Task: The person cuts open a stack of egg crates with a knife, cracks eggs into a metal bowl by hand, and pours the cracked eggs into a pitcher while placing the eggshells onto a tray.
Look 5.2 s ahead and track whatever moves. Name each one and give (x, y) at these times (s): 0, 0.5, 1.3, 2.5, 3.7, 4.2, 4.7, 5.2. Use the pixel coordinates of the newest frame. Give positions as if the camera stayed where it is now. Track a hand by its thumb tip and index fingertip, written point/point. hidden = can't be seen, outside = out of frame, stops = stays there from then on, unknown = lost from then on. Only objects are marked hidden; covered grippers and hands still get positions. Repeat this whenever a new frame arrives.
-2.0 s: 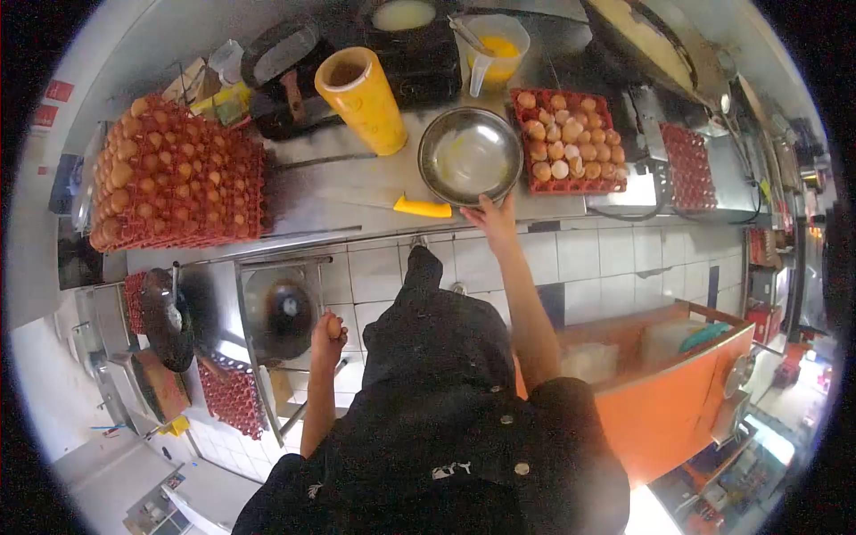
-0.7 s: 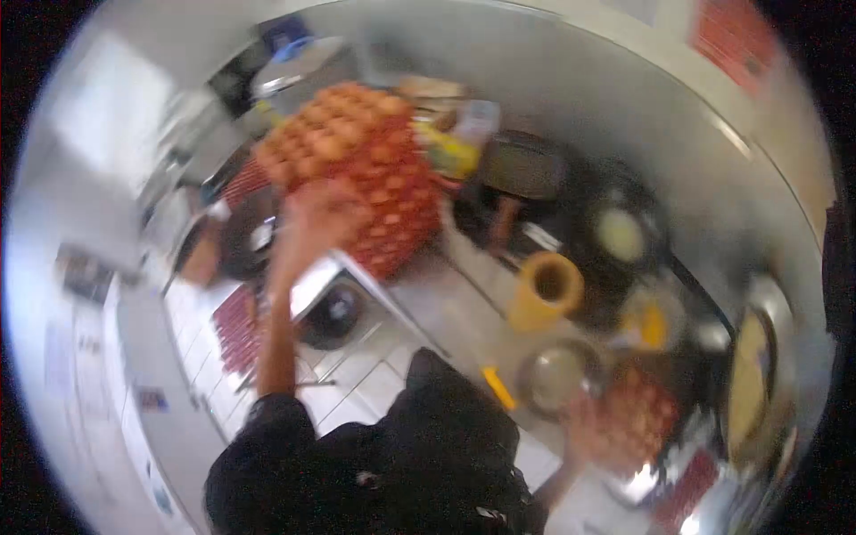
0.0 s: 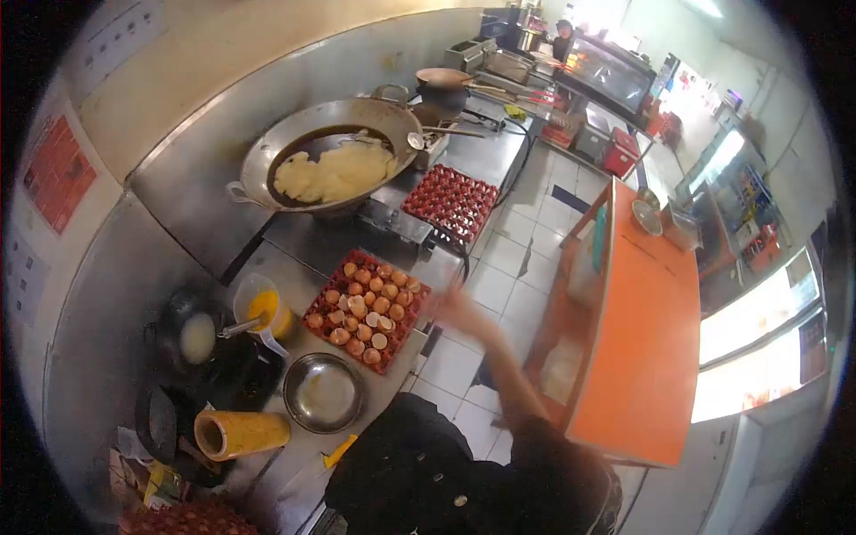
brown egg: hidden hidden (328, 381) (310, 407) (319, 409) (307, 402) (294, 401) (313, 400)
brown egg: hidden hidden (355, 359) (302, 394) (331, 395) (319, 388) (303, 390) (324, 377)
left hand: (140, 450)/(124, 437) (220, 490)/(196, 466) (313, 374)/(322, 370) (285, 395)/(306, 392) (331, 393)/(333, 388) (320, 396)/(314, 391) (307, 400)/(297, 388) (326, 390)/(318, 390)
right hand: (428, 306)/(446, 265) (369, 358)/(355, 322) (353, 360)/(351, 347) (307, 399)/(295, 383) (339, 392)/(334, 383) (327, 390)/(317, 379) (323, 379)/(299, 382) (331, 382)/(316, 365)

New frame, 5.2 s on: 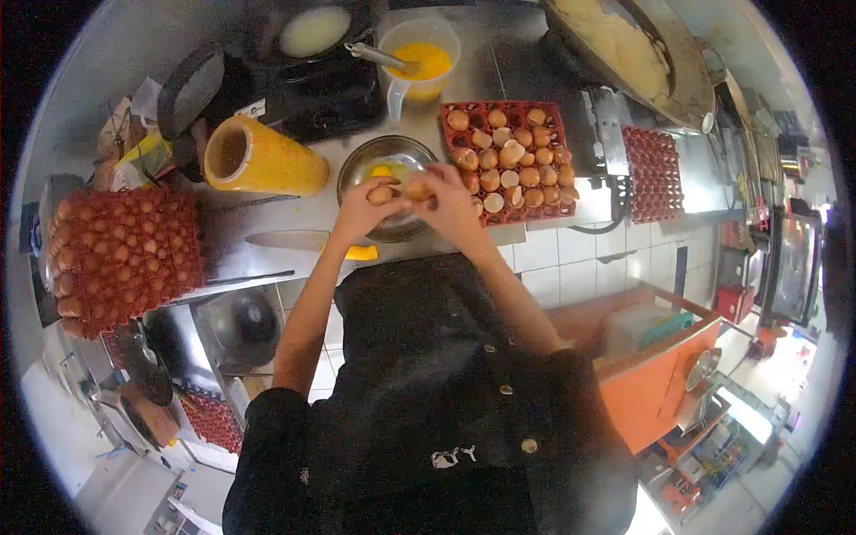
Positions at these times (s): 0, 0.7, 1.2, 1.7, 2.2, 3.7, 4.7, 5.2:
brown egg: (380, 195) hidden hidden hidden (363, 202) (369, 194) (377, 196) (361, 202)
brown egg: hidden hidden hidden (97, 318) (401, 191) (393, 188) (400, 193) (512, 167)
left hand: (404, 201)/(395, 189) (289, 240)/(290, 231) (219, 332)/(218, 335) (234, 279)/(242, 262) (346, 179)/(377, 186) (388, 203)/(382, 184) (395, 202)/(392, 184) (375, 203)/(375, 189)
right hand: (418, 200)/(422, 169) (296, 222)/(275, 197) (56, 288)/(56, 280) (105, 331)/(84, 301) (390, 199)/(417, 172) (396, 201)/(398, 176) (404, 214)/(401, 180) (489, 180)/(496, 152)

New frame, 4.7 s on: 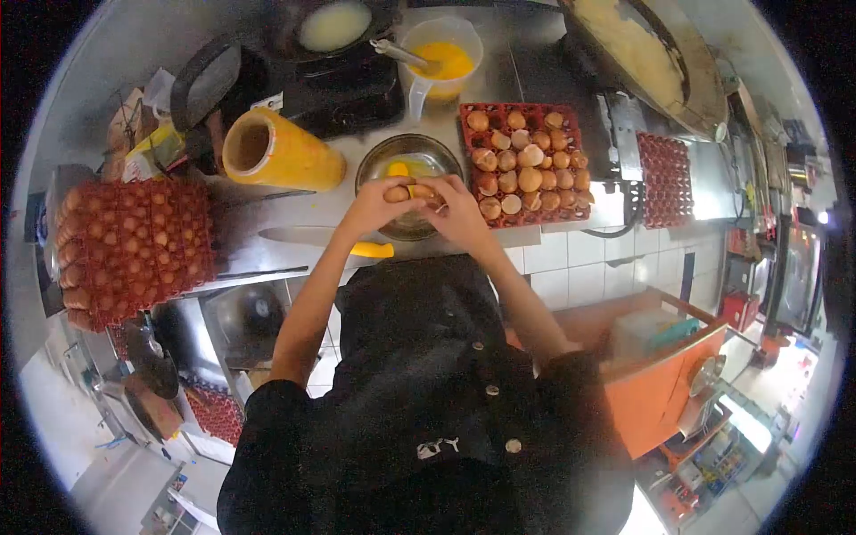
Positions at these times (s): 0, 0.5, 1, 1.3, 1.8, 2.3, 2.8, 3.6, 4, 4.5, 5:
brown egg: (397, 194) (380, 200) (370, 206) (364, 209) (353, 216) (375, 204) (384, 195) (390, 181) (485, 124) (504, 124) (450, 138)
brown egg: (421, 193) (531, 170) hidden hidden hidden hidden hidden hidden hidden hidden hidden
brown egg: hidden hidden (42, 301) (58, 264) (96, 313) (377, 218) (398, 187) (413, 182) (509, 132) (535, 138) (479, 142)
left hand: (416, 201)/(413, 182) (394, 201)/(393, 187) (383, 204)/(386, 172) (355, 203)/(361, 163) (348, 201)/(367, 195) (359, 172)/(390, 193) (381, 174)/(398, 184) (412, 190)/(410, 174) (509, 137)/(502, 123) (530, 139)/(524, 128) (479, 148)/(470, 135)
right hand: (425, 213)/(423, 180) (508, 182)/(516, 154) (72, 284)/(53, 257) (66, 252)/(60, 237) (114, 314)/(93, 288) (382, 215)/(411, 186) (407, 186)/(417, 167) (422, 194)/(427, 179) (553, 152)/(559, 148) (561, 182)/(563, 169) (486, 151)/(487, 133)

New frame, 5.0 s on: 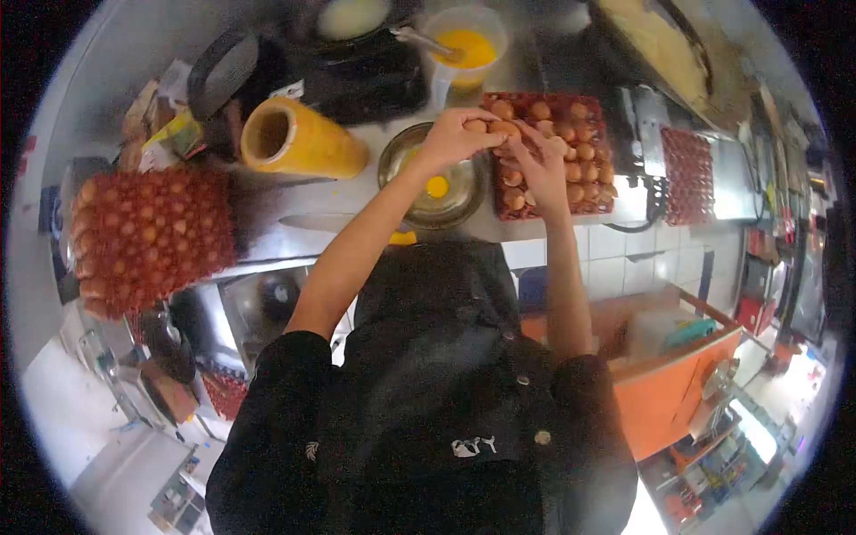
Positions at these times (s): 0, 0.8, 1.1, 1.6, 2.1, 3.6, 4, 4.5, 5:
brown egg: (475, 127) (410, 166) (410, 167) (404, 166) (423, 171) hidden (337, 240) (396, 178) (414, 179)
brown egg: (504, 132) (425, 162) (428, 166) (427, 159) (514, 148) hidden hidden hidden hidden
brown egg: hidden hidden hidden hidden hidden (151, 284) (356, 248) (444, 171) (432, 169)
left hand: (504, 138)/(495, 125) (428, 175)/(421, 156) (429, 178)/(427, 160) (415, 174)/(420, 142) (448, 175)/(447, 155) (243, 264)/(261, 246) (323, 208)/(358, 221) (375, 145)/(415, 160) (415, 154)/(430, 161)
right hand: (511, 142)/(512, 123) (432, 173)/(433, 150) (437, 176)/(437, 154) (451, 173)/(432, 141) (515, 165)/(527, 135) (156, 299)/(148, 273) (348, 252)/(370, 235) (430, 182)/(452, 155) (431, 176)/(442, 156)

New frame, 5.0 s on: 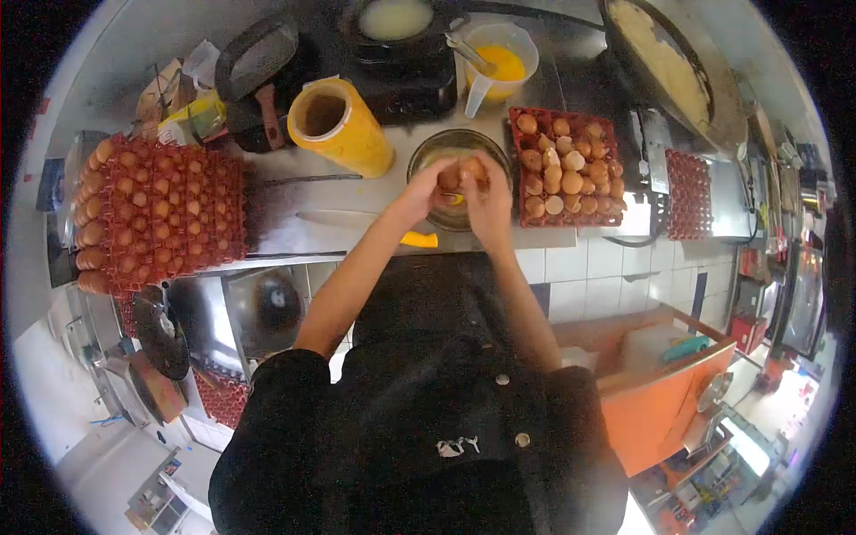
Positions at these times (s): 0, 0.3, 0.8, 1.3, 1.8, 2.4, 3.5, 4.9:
brown egg: (449, 178) (463, 172) (467, 188) (468, 181) (453, 168) (561, 131) hidden hidden
brown egg: (472, 169) (490, 192) (487, 201) (489, 193) (487, 190) (543, 261) hidden (493, 181)
left hand: (454, 153)/(465, 163) (465, 178)/(468, 166) (458, 200)/(471, 176) (459, 191)/(474, 172) (456, 182)/(466, 161) (565, 144)/(560, 125) (104, 168)/(100, 146) (452, 163)/(460, 167)
right hand: (471, 175)/(482, 157) (474, 193)/(480, 175) (473, 199)/(477, 181) (475, 194)/(479, 176) (485, 197)/(491, 177) (529, 249)/(542, 236) (407, 247)/(415, 223) (490, 180)/(502, 165)

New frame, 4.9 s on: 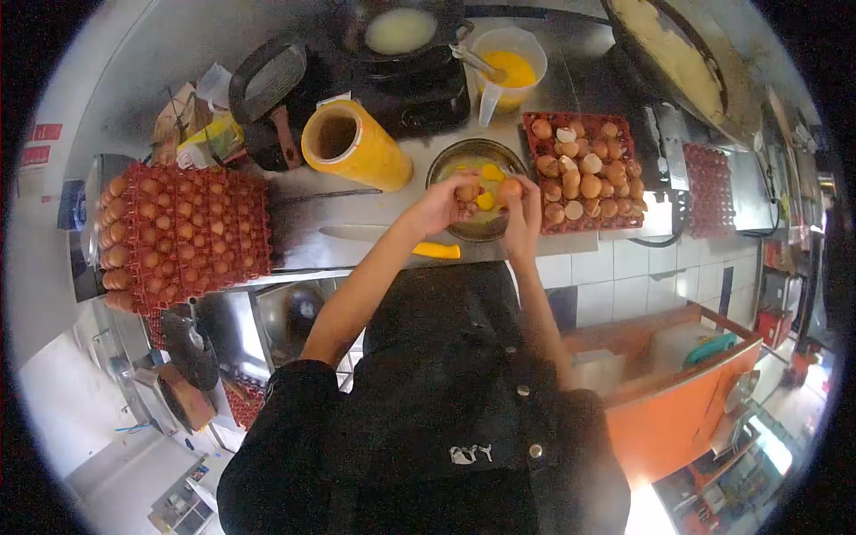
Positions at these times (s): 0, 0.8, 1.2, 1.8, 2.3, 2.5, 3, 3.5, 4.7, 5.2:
brown egg: (510, 191) (502, 201) (496, 201) (563, 257) (542, 256) (533, 256) (506, 256) (500, 240) (501, 199) (502, 204)
brown egg: (467, 190) (475, 192) (461, 177) (568, 154) hidden hidden hidden hidden hidden hidden
brown egg: hidden hidden hidden hidden hidden hidden hidden (313, 227) (472, 186) (481, 191)
left hand: (468, 175)/(477, 179) (467, 205)/(475, 183) (456, 186)/(470, 162) (577, 173)/(574, 145) (498, 210)/(512, 155) (114, 234)/(101, 211) (135, 290)/(121, 277) (291, 208)/(323, 200) (474, 186)/(474, 176) (475, 202)/(477, 181)
right hand: (506, 190)/(517, 174) (489, 205)/(495, 183) (500, 201)/(501, 178) (550, 245)/(565, 235) (540, 279)/(555, 267) (540, 245)/(557, 228) (486, 251)/(512, 231) (496, 247)/(517, 226) (485, 196)/(491, 183) (483, 199)/(489, 185)

